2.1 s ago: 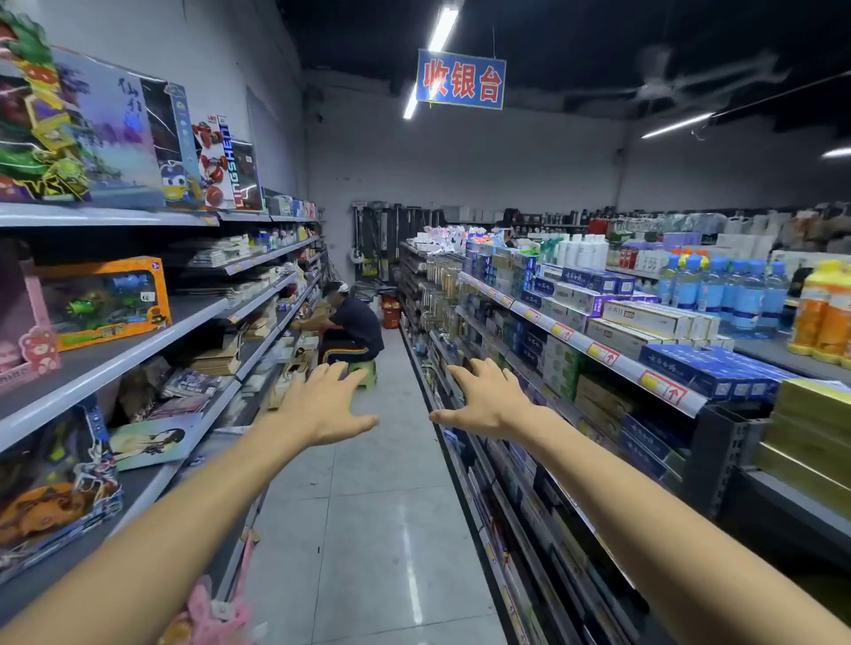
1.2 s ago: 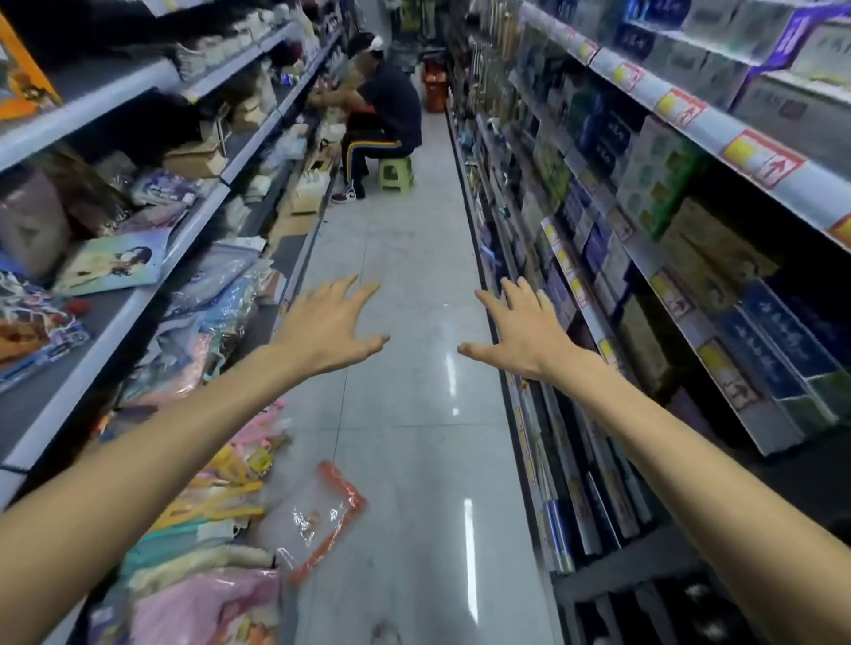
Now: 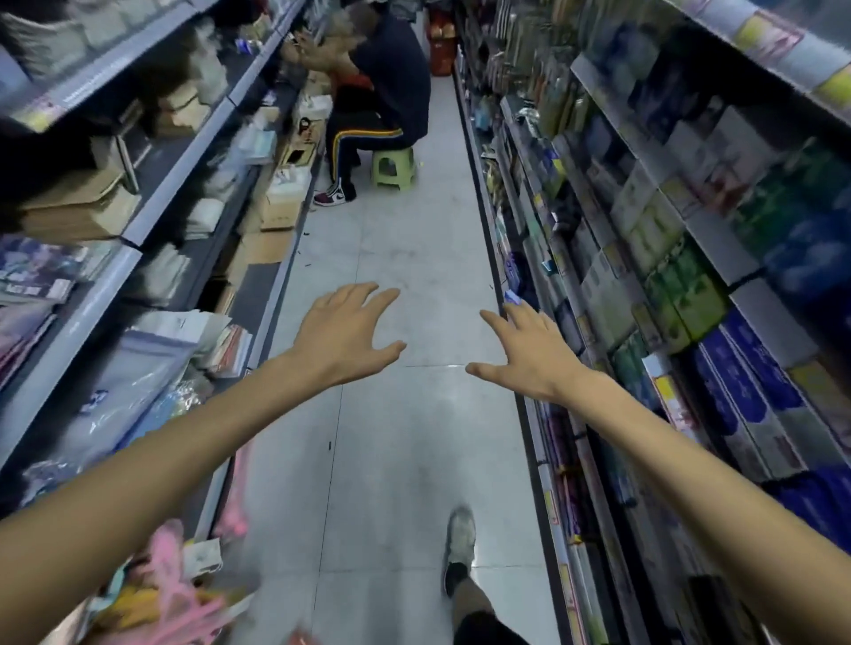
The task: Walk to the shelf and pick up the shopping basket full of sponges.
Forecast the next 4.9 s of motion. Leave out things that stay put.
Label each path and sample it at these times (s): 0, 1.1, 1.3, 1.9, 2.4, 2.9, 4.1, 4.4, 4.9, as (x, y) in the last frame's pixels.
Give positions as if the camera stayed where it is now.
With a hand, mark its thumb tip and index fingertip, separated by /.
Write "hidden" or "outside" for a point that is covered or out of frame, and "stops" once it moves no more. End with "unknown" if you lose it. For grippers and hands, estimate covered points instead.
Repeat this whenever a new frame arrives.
left hand: (400, 344)/(392, 289) (404, 95)/(396, 73) (406, 77)/(399, 58) (439, 27)/(434, 15) (437, 4)/(430, 2) outside outside outside outside
right hand: (469, 364)/(486, 308) (439, 109)/(449, 91) (440, 89)/(450, 73) (462, 43)/(471, 35) (455, 20)/(462, 12) outside outside outside outside

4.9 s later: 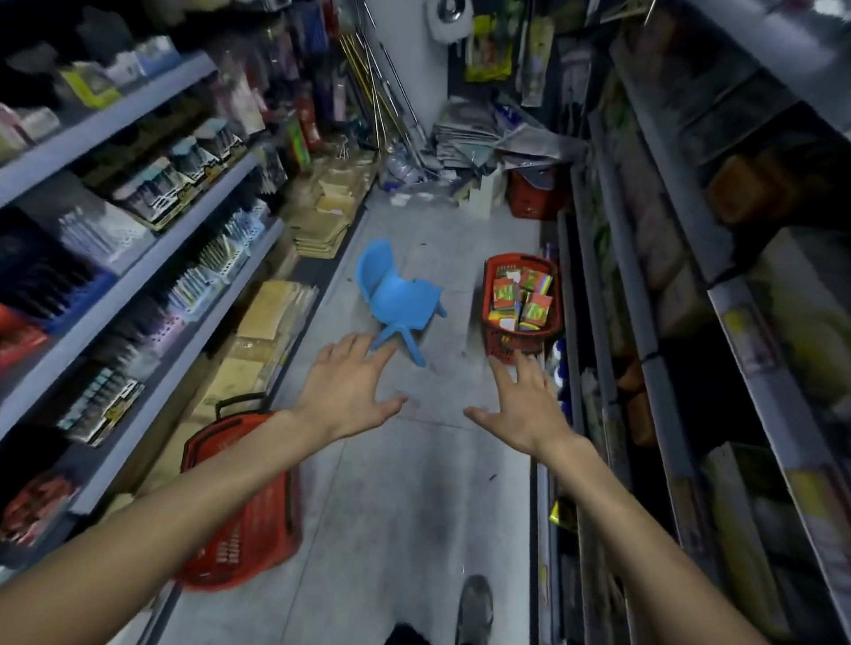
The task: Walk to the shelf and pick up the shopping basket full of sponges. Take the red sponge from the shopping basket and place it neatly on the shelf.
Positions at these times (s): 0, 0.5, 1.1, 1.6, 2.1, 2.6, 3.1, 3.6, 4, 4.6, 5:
left hand: (406, 396)/(394, 337) (405, 253)/(401, 233) (444, 171)/(430, 178) (493, 134)/(494, 141) (523, 111)/(530, 118) (530, 133)/(541, 144) (524, 208)/(535, 214) (529, 271)/(544, 270) (524, 266)/(539, 265) (527, 258)/(544, 254) (528, 271)/(545, 263)
right hand: (466, 404)/(494, 351) (449, 276)/(467, 251) (480, 190)/(488, 206) (527, 173)/(534, 179) (543, 150)/(549, 167) (534, 163)/(542, 173) (527, 231)/(535, 239) (524, 288)/(537, 295) (518, 284)/(534, 289) (513, 271)/(532, 269) (520, 285)/(541, 286)

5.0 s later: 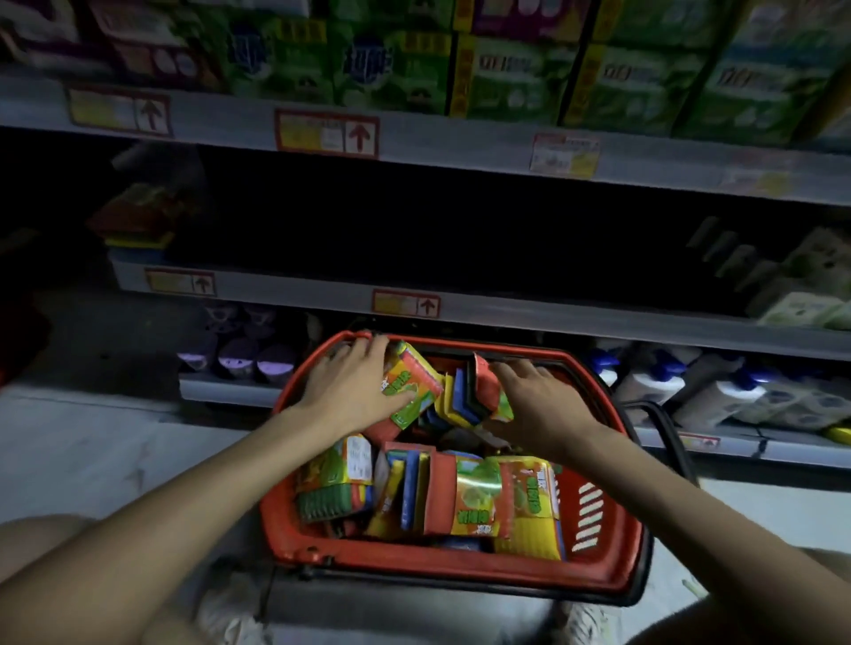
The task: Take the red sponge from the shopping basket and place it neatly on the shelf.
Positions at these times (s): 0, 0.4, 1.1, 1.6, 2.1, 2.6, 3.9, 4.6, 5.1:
red-topped multicolor sponge pack: (406, 388) (401, 393) (389, 359) (371, 333) (354, 315) (267, 266) (196, 221) (203, 227) (203, 227)
red-topped ribbed sponge pack: (479, 392) (470, 390) (451, 403) (439, 392) stops
left hand: (416, 387)/(384, 335) (401, 407)/(381, 358) (387, 358)/(362, 324) (354, 330)/(349, 327) (331, 337)/(323, 309) (222, 271)/(209, 280) (160, 263)/(146, 242) (115, 270)/(90, 255) (119, 267)/(98, 257)
right hand: (476, 419)/(486, 357) (464, 412)/(483, 363) (444, 438)/(460, 348) (409, 346)/(423, 312) (367, 335)/(384, 304) (261, 299)/(286, 281) (182, 262)/(170, 231) (217, 254)/(225, 266) (222, 249)/(228, 246)

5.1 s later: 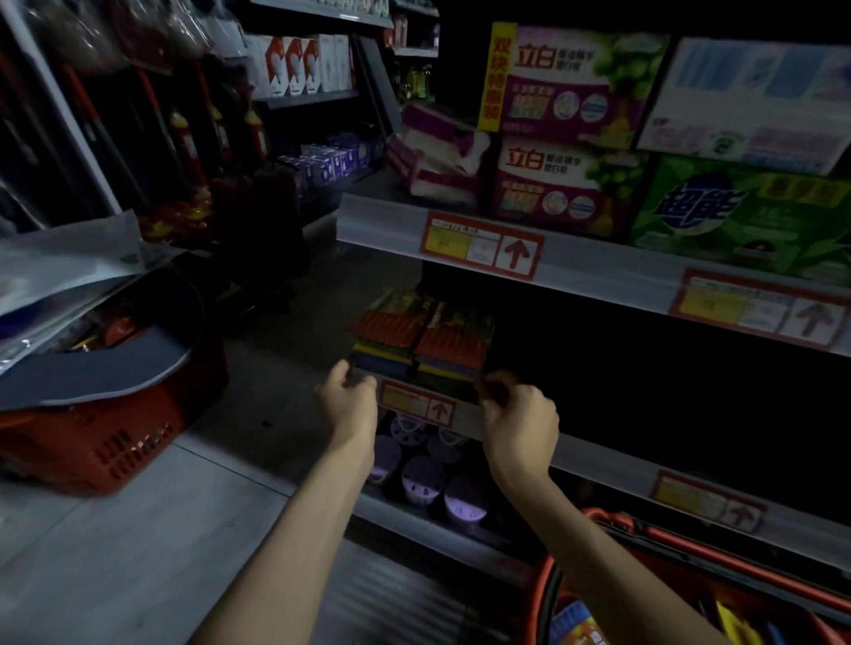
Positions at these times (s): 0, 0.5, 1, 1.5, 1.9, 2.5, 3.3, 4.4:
red-topped multicolor sponge pack: outside outside outside outside outside outside outside (673, 506)
left hand: (365, 378)/(343, 360) (364, 378)/(340, 359) (363, 380)/(339, 358) (405, 412)/(396, 382) (596, 477)/(594, 439) outside outside (785, 566)/(717, 519)
right hand: (483, 381)/(485, 377) (480, 384)/(482, 381) (480, 384)/(481, 380) (498, 410)/(504, 391) (639, 483)/(643, 443) outside outside outside

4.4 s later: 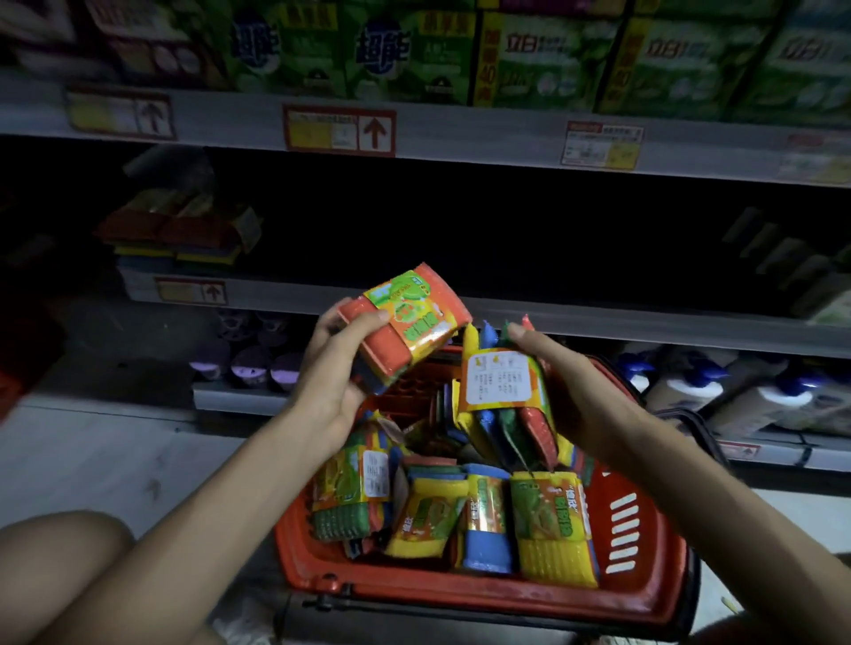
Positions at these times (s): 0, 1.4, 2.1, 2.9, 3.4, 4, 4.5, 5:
red-topped multicolor sponge pack: (403, 319) (485, 385) (472, 376) (418, 381) (420, 367) (394, 344) (354, 332) (290, 276)
red-topped ribbed sponge pack: (505, 395) (504, 507) (504, 507) (488, 514) (512, 505) (484, 417) (450, 409) (341, 369)
left hand: (387, 316)/(368, 304) (446, 390)/(439, 347) (446, 391)/(438, 356) (400, 393)/(384, 377) (401, 380)/(389, 372) (378, 358)/(370, 359) (345, 357)/(342, 353) (270, 287)/(260, 294)
right hand: (513, 342)/(489, 357) (513, 411)/(509, 338) (504, 334)/(502, 321) (470, 507)/(488, 443) (512, 508)/(502, 441) (508, 416)/(495, 399) (448, 369)/(461, 352) (334, 337)/(356, 289)

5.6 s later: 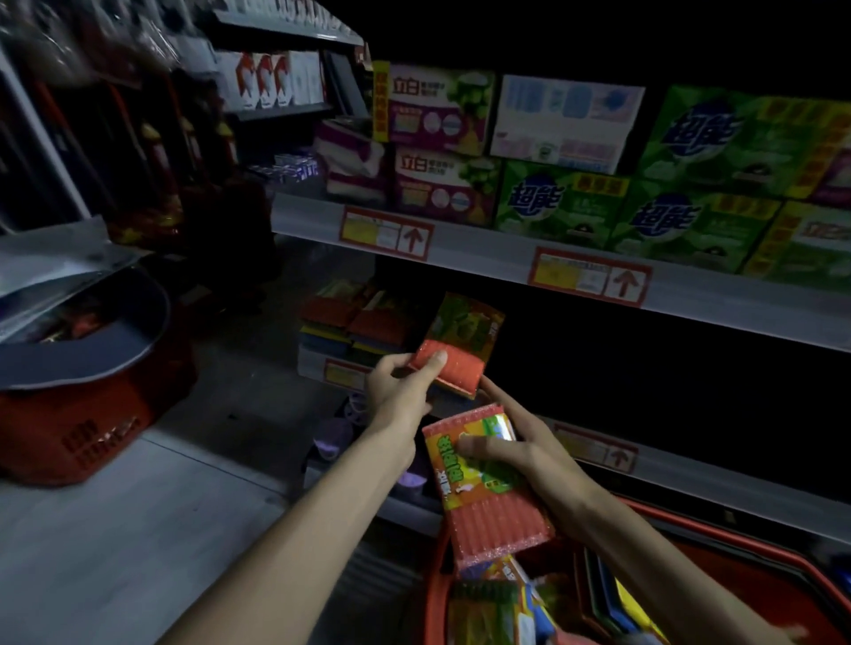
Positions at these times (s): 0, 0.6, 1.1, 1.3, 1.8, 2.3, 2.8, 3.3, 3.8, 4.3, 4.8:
red-topped multicolor sponge pack: (457, 344) (450, 340) (443, 339) stops
red-topped ribbed sponge pack: (487, 484) (460, 441) (457, 445) (459, 451) (463, 451) (470, 450) (472, 456) (464, 454) (466, 449) (487, 459) (690, 532)
left hand: (441, 352)/(425, 357) (413, 373)/(413, 353) (406, 367)/(394, 347) (403, 367)/(399, 350) (402, 366)/(411, 362) (402, 379)/(395, 363) (404, 395)/(407, 360) (406, 385)/(390, 354) (397, 382)/(397, 353) (406, 387)/(412, 368) (550, 454)/(557, 434)
right hand: (459, 445)/(475, 373) (437, 407)/(456, 384) (429, 412)/(454, 376) (426, 423)/(467, 354) (435, 422)/(466, 355) (440, 421)/(471, 358) (434, 423)/(468, 362) (428, 422)/(468, 365) (431, 416)/(469, 374) (445, 418)/(481, 359) (641, 468)/(637, 411)

